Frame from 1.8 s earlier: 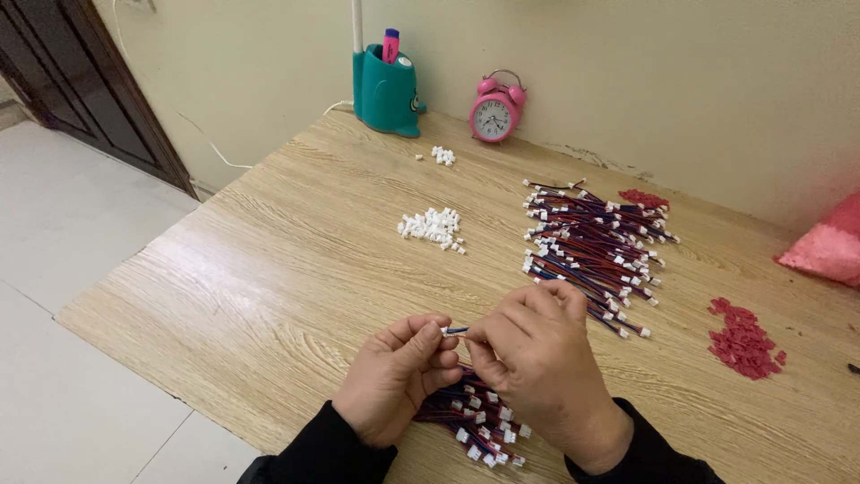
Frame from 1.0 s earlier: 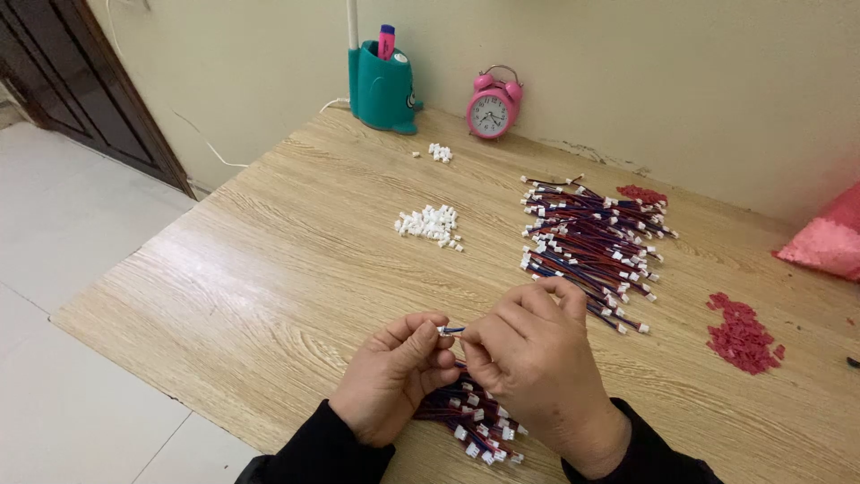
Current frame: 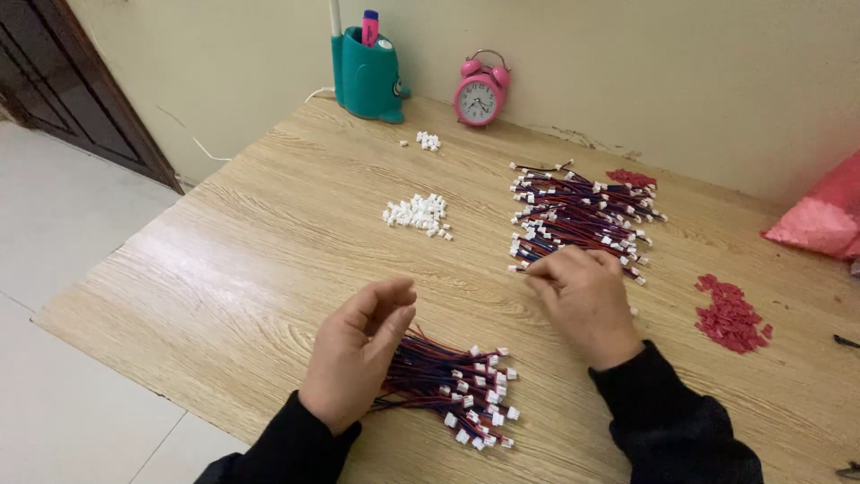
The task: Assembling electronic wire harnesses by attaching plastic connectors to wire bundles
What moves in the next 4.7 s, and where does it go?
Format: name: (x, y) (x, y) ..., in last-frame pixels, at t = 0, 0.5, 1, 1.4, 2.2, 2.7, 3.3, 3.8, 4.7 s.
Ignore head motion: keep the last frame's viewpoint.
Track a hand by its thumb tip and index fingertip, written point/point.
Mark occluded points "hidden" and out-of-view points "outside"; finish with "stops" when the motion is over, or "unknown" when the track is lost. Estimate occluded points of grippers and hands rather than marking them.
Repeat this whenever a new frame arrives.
red and blue wire pair with white connectors: hidden hidden (476, 328) (456, 326) (455, 323) (470, 314) stops
left hand: (410, 311)/(411, 288) (447, 375)/(443, 333) (442, 370)/(440, 339) (496, 329)/(491, 314) (449, 324)/(452, 335) (449, 323)/(455, 318) (446, 317)/(448, 323) (441, 310)/(445, 320) (439, 310)/(443, 313)
right hand: (529, 281)/(530, 281) (463, 368)/(462, 353) (512, 300)/(505, 308) (496, 310)/(484, 298) (470, 326)/(470, 302) (466, 319)/(481, 337) (461, 320)/(472, 341) (461, 315)/(459, 334) (454, 317)/(452, 321)

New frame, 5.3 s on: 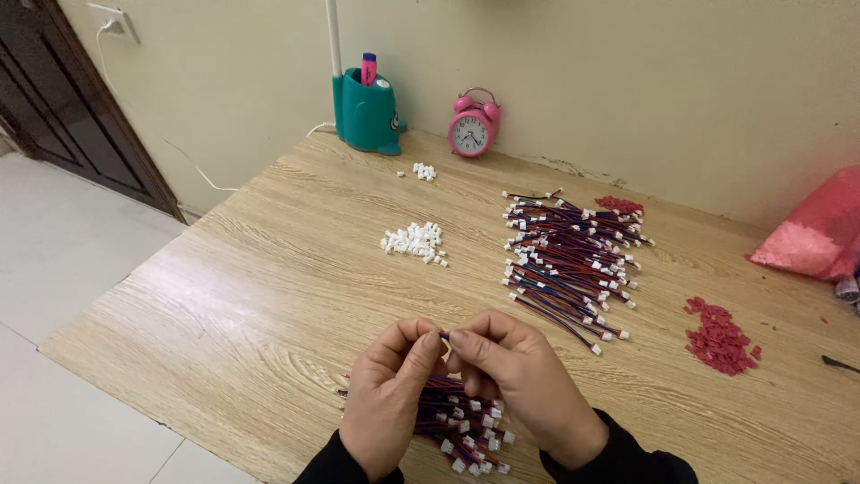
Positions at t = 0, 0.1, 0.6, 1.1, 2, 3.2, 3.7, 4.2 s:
red and blue wire pair with white connectors: (464, 343) (464, 343) (466, 351) (469, 346) (525, 309) (474, 340) stops
left hand: (437, 338)/(440, 342) (436, 337)/(439, 343) (430, 338)/(432, 345) (423, 340)/(423, 353) (446, 263)/(431, 267) (417, 337)/(422, 330) stops
right hand: (454, 337)/(456, 352) (455, 335)/(455, 348) (461, 324)/(456, 334) (443, 347)/(437, 343) (499, 300)/(494, 308) (449, 342)/(453, 351) (448, 342)/(453, 356) (452, 341)/(461, 356)

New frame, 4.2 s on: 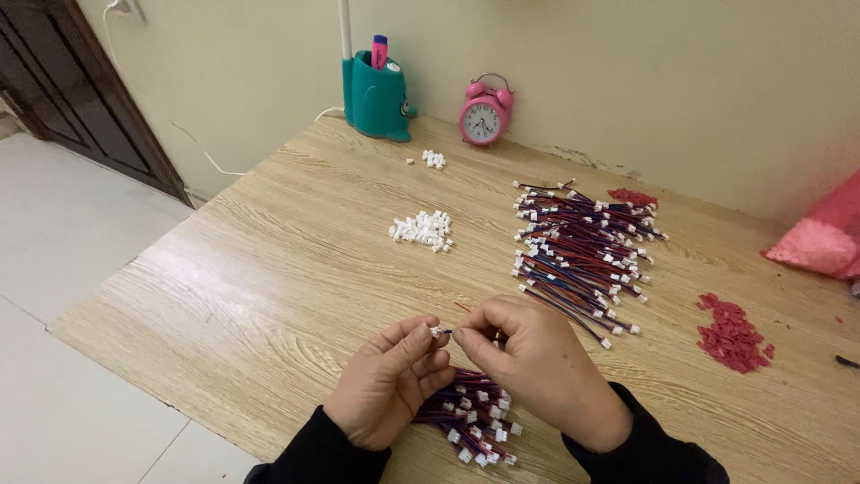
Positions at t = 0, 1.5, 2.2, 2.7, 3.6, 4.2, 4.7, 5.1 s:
left hand: (424, 332)/(433, 323) (432, 335)/(433, 323) (440, 340)/(442, 340) (440, 338)/(443, 336) (426, 331)/(435, 324) (419, 334)/(428, 323) (420, 337)/(425, 327) (428, 341)/(432, 326)

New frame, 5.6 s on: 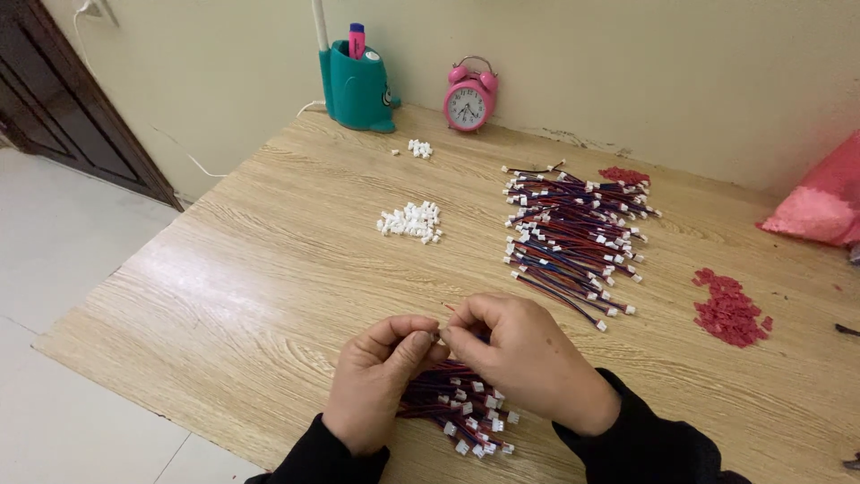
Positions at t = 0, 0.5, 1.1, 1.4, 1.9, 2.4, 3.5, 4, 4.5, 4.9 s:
red and blue wire pair with white connectors: (480, 332) (472, 331) (457, 324) (446, 339) (435, 343) (425, 335) (395, 328) stops
small white plastic connector: (435, 335) (436, 337) (415, 327) (432, 332) (429, 329) stops
left hand: (427, 337)/(434, 328) (430, 340)/(423, 325) (410, 326)/(407, 311) (425, 335)/(418, 315) (427, 331)/(417, 313) (413, 326)/(404, 316) (413, 330)/(407, 317) stops
right hand: (447, 332)/(454, 349) (444, 335)/(453, 353) (478, 293)/(467, 272) (455, 320)/(446, 322) (452, 346)/(462, 360) (435, 345)/(435, 337) (444, 326)/(449, 334) (445, 323)/(451, 336) (434, 331)/(444, 341) (433, 331)/(443, 340)

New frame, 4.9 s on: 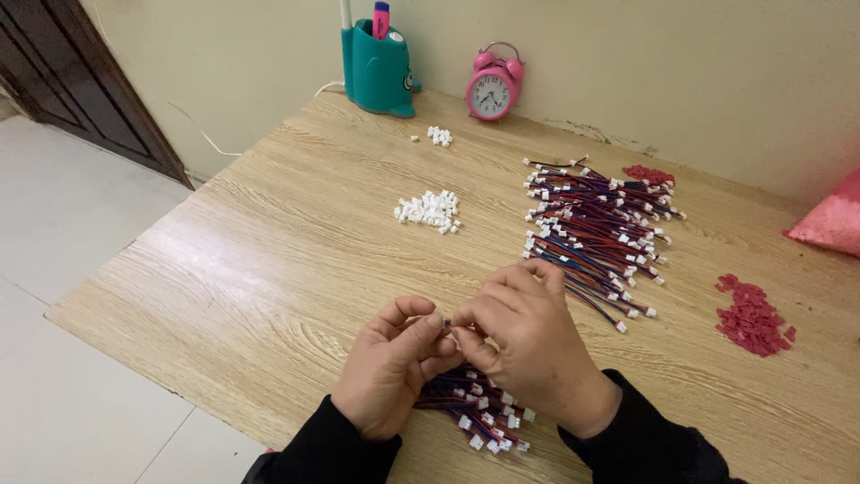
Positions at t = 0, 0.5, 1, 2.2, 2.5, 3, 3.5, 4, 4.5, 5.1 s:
red and blue wire pair with white connectors: (484, 329) (570, 287) (585, 264) stops
small white plastic connector: (442, 321) (481, 281) (521, 241) stops
red and blue wire pair with white connectors: hidden hidden (470, 358) (519, 247) (472, 329) (474, 325) (471, 310) (465, 332) (472, 318) (481, 319)
left hand: (437, 322)/(428, 312) (439, 338)/(439, 316) (470, 380)/(471, 354) (472, 343)/(472, 299) (489, 331)/(481, 318) (472, 329)/(479, 339) (438, 317)/(440, 330) (458, 330)/(454, 340) (448, 322)/(449, 325) (446, 322)/(444, 322)
right hand: (455, 323)/(464, 332) (541, 282)/(533, 273) (498, 356)/(501, 344) (546, 267)/(538, 274) (494, 333)/(499, 338) (489, 317)/(490, 331) (518, 290)/(515, 253) (468, 328)/(472, 340) (473, 315)/(481, 333) (470, 316)/(467, 309)

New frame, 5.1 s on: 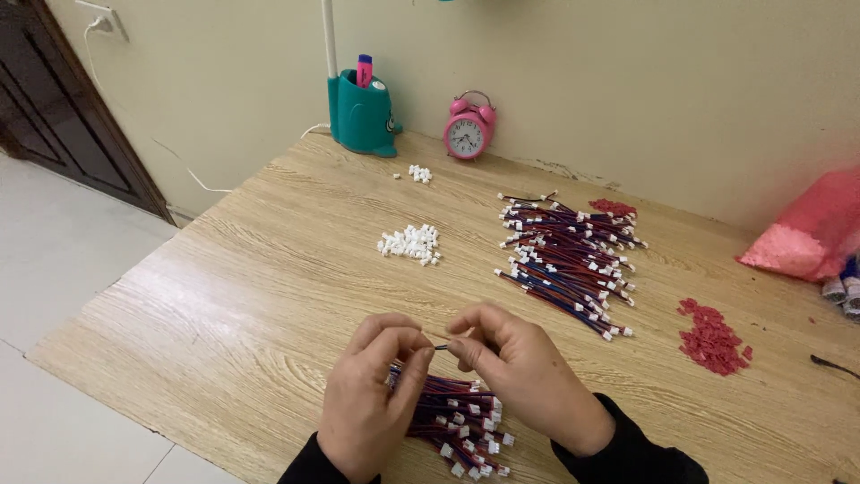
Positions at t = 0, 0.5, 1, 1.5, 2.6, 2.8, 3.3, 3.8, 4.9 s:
red and blue wire pair with white connectors: (460, 346) (483, 342) (485, 343) (482, 346) (481, 359) (482, 359) (480, 360) (481, 367) (475, 358)
left hand: (427, 349)/(425, 349) (408, 292)/(406, 284) (427, 262)/(416, 264) (425, 263)/(420, 265) (415, 338)/(425, 334) (413, 338)/(426, 337) (419, 344)/(430, 343) (430, 348)/(433, 356) (430, 344)/(434, 345)
right hand: (450, 343)/(447, 336) (461, 334)/(465, 344) (460, 333)/(467, 347) (456, 339)/(462, 353) (455, 354)/(459, 364) (454, 356)/(459, 369) (456, 355)/(461, 368) (457, 364)/(465, 373) (448, 357)/(460, 374)

